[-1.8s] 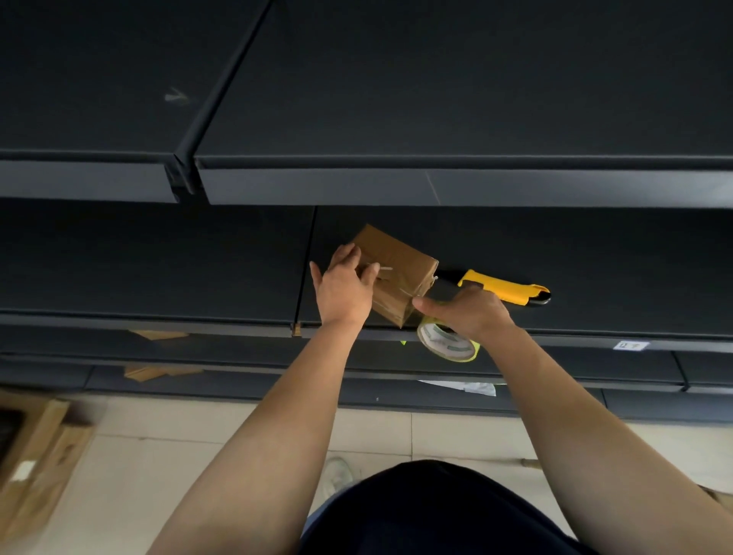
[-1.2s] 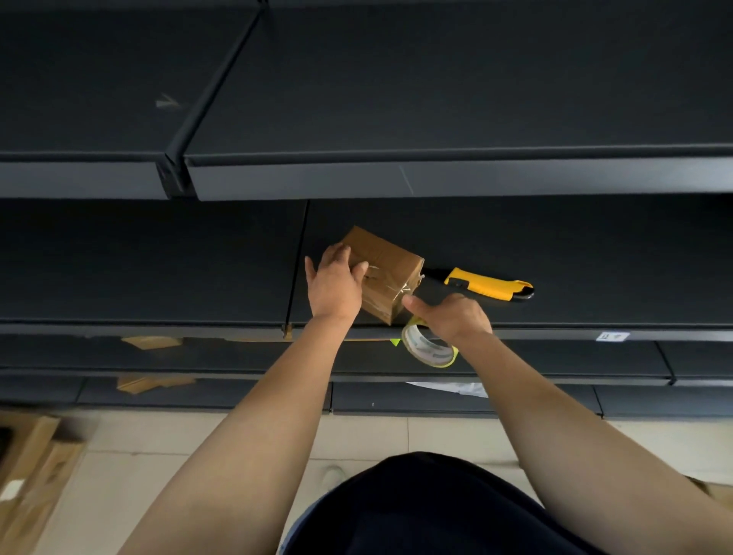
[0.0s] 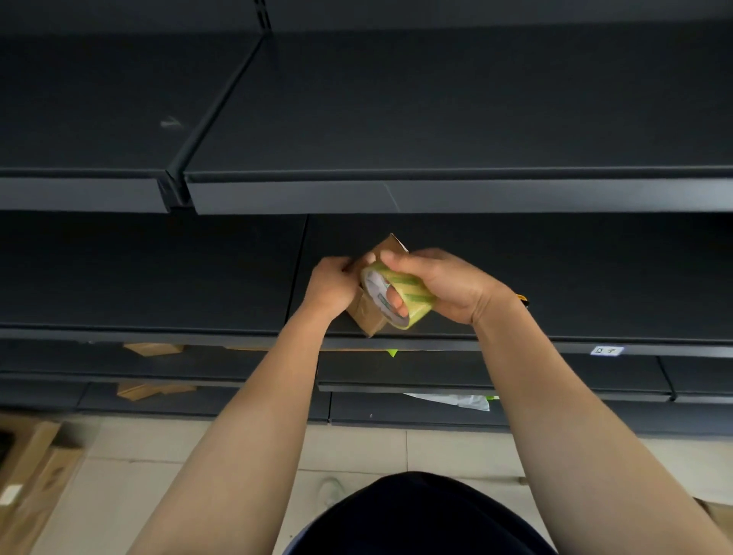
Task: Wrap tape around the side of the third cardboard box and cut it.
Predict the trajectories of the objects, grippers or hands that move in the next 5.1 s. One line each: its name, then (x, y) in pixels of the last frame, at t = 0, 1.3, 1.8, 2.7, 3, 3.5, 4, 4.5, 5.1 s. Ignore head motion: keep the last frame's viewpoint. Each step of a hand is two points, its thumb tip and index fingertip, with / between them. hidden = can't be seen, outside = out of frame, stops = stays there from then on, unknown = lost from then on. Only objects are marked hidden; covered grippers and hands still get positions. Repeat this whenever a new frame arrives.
small cardboard box with white label: (373, 286) (365, 285) (347, 290) (350, 287) (344, 280) (342, 276) (345, 277) (343, 271) (351, 274)
yellow-green roll of tape: (397, 294) (401, 317) (404, 326) (405, 337) (387, 343) (376, 340) (361, 347) (350, 346) (356, 353)
left hand: (364, 261)/(365, 279) (371, 270)/(340, 254) (318, 266)/(306, 277) (324, 273)/(318, 277) (355, 283)/(335, 262) (348, 285)/(338, 280) (355, 319)/(348, 334) (353, 313)/(345, 323) (350, 325)/(347, 327)
right hand: (378, 253)/(373, 279) (375, 285)/(393, 321) (372, 287)/(400, 323) (367, 305)/(393, 330) (358, 304)/(382, 337) (353, 323)/(360, 336) (354, 318)/(355, 328) (351, 299)/(353, 274) (349, 291)/(353, 272)

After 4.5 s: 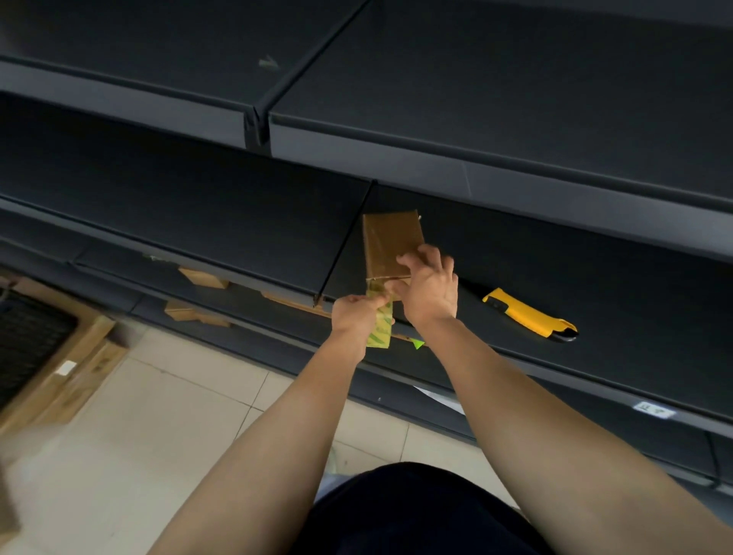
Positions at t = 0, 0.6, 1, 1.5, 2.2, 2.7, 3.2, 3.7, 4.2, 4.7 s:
small cardboard box with white label: (392, 249) (400, 253) (401, 255) (401, 255) (401, 255) (401, 255) (401, 255) (374, 241) stops
yellow-green roll of tape: (379, 324) (383, 333) (384, 331) (384, 329) (371, 325) (369, 324) (357, 315) (356, 319) (353, 336) (398, 304)
yellow and black utility knife: (522, 312) (522, 312) (523, 309) (494, 321) (442, 303) (445, 307) (501, 310) (509, 309) stops
left hand: (390, 294)/(380, 301) (385, 304)/(381, 305) (387, 298)/(384, 304) (393, 291)/(384, 303) (377, 291)/(373, 302) (378, 287)/(369, 298) (368, 288)/(366, 294) (366, 293)/(363, 295) (357, 303)/(355, 306) (399, 284)/(395, 283)
right hand: (392, 279)/(400, 255) (392, 271)/(401, 253) (518, 328)/(527, 302) (465, 318)/(476, 306) (426, 306)/(429, 300) (429, 310)/(433, 303) (477, 310)/(489, 299) (373, 269)/(370, 238) (383, 264)/(377, 237) (385, 318)/(388, 327)

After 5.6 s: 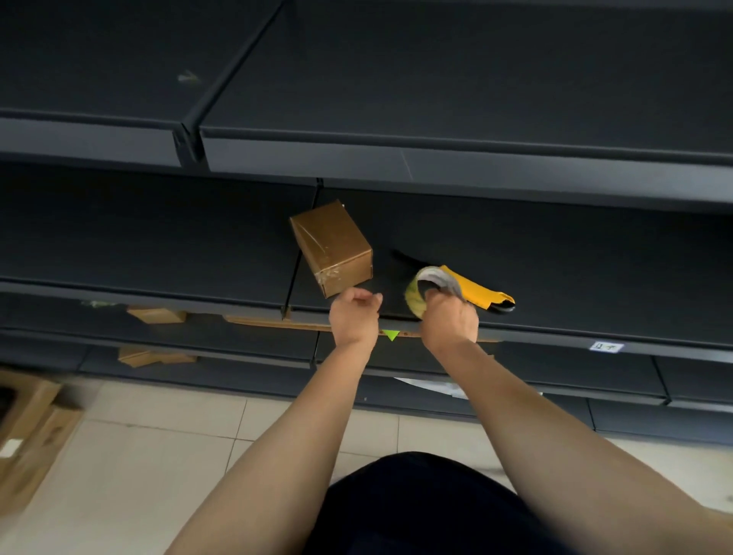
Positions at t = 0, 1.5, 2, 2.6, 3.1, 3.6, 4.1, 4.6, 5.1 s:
small cardboard box with white label: (331, 248) (329, 246) (331, 247) (330, 247) (322, 245) (330, 249) (323, 247) (312, 272) (318, 275)
left hand: (376, 293)/(373, 298) (307, 233)/(294, 248) (298, 237)/(297, 266) (325, 246)/(304, 251) (311, 248)/(294, 253) (294, 252)/(300, 268) (292, 238)/(306, 264) (297, 262)/(296, 279) (290, 261)/(278, 270)
right hand: (438, 315)/(429, 299) (360, 242)/(358, 260) (365, 240)/(361, 257) (340, 249)/(356, 258) (337, 257)/(349, 260) (321, 231)/(349, 232) (357, 236)/(359, 238) (324, 263)/(348, 259) (341, 270)/(351, 261)

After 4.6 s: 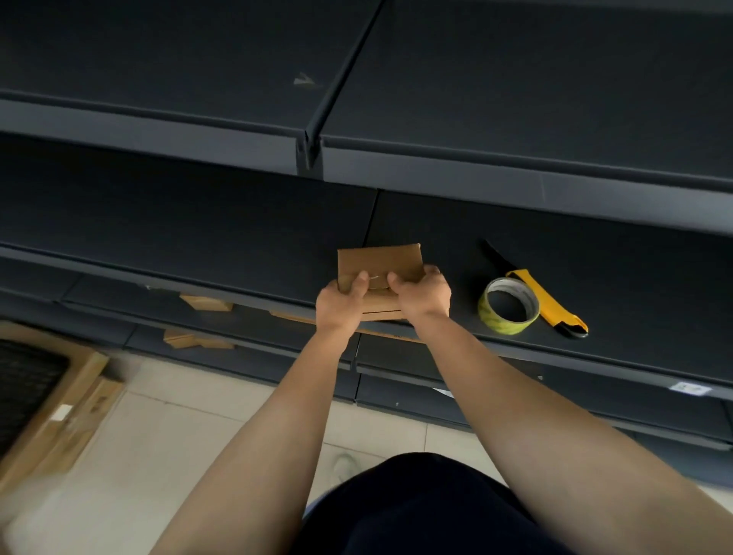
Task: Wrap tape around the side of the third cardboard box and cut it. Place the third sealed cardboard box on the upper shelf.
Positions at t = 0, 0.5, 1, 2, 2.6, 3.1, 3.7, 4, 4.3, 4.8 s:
small cardboard box with white label: (379, 280) (385, 284) (390, 282) (357, 282) (194, 370) outside outside outside outside outside
left hand: (365, 269)/(360, 285) (358, 268)/(343, 275) (353, 278)/(343, 263) (366, 316)/(333, 294) (223, 414)/(170, 398) outside outside outside outside outside
right hand: (391, 272)/(414, 269) (409, 281)/(416, 271) (413, 275)/(418, 270) (362, 306)/(382, 267) (216, 411)/(214, 340) outside outside outside outside outside

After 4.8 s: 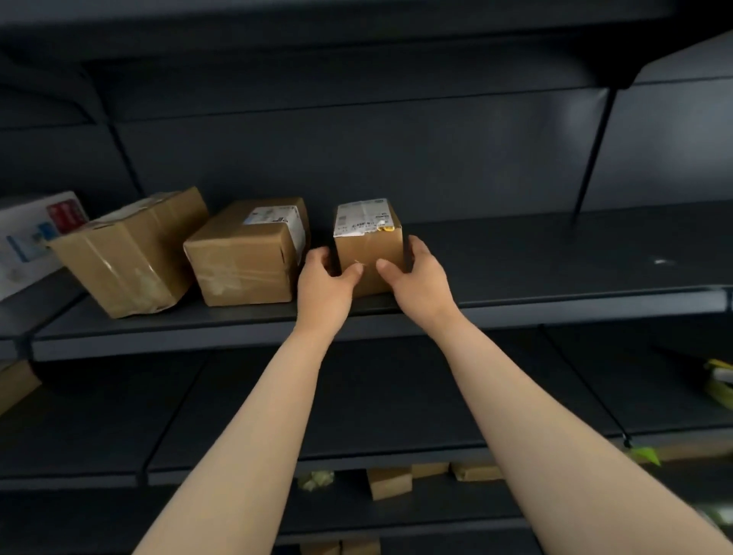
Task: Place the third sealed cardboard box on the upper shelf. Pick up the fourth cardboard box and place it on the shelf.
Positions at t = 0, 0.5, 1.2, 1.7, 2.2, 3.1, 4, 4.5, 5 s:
left hand: (359, 263)/(333, 246) (538, 336)/(548, 316) outside outside outside outside outside outside outside
right hand: (378, 259)/(402, 233) (536, 348)/(555, 320) outside outside outside outside outside outside outside

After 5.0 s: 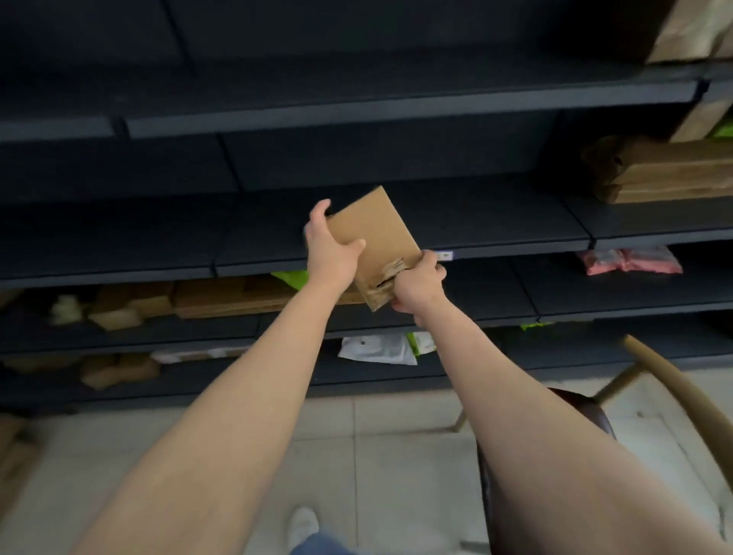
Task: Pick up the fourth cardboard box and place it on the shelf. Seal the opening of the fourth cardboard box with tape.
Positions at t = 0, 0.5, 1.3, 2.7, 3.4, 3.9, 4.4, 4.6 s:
yellow-green roll of tape: (322, 234) (322, 234) (322, 234) (320, 232) (296, 207) (282, 214) (309, 220) (317, 231)
cardboard box with torn opening: (374, 246) (246, 236) (263, 225) (263, 222) (249, 209) stops
left hand: (360, 239)/(330, 202) (231, 235)/(209, 220) (242, 213)/(237, 223) (240, 217)/(236, 220) (281, 194)/(280, 193) (261, 200)/(264, 204) (221, 205)/(222, 212) (221, 213)/(221, 220)
right hand: (401, 273)/(420, 255) (268, 259)/(281, 251) (263, 208)/(289, 231) (305, 228)/(320, 235) (293, 193)/(289, 196) (259, 200)/(282, 213) (271, 204)/(304, 210) (280, 215)/(310, 218)

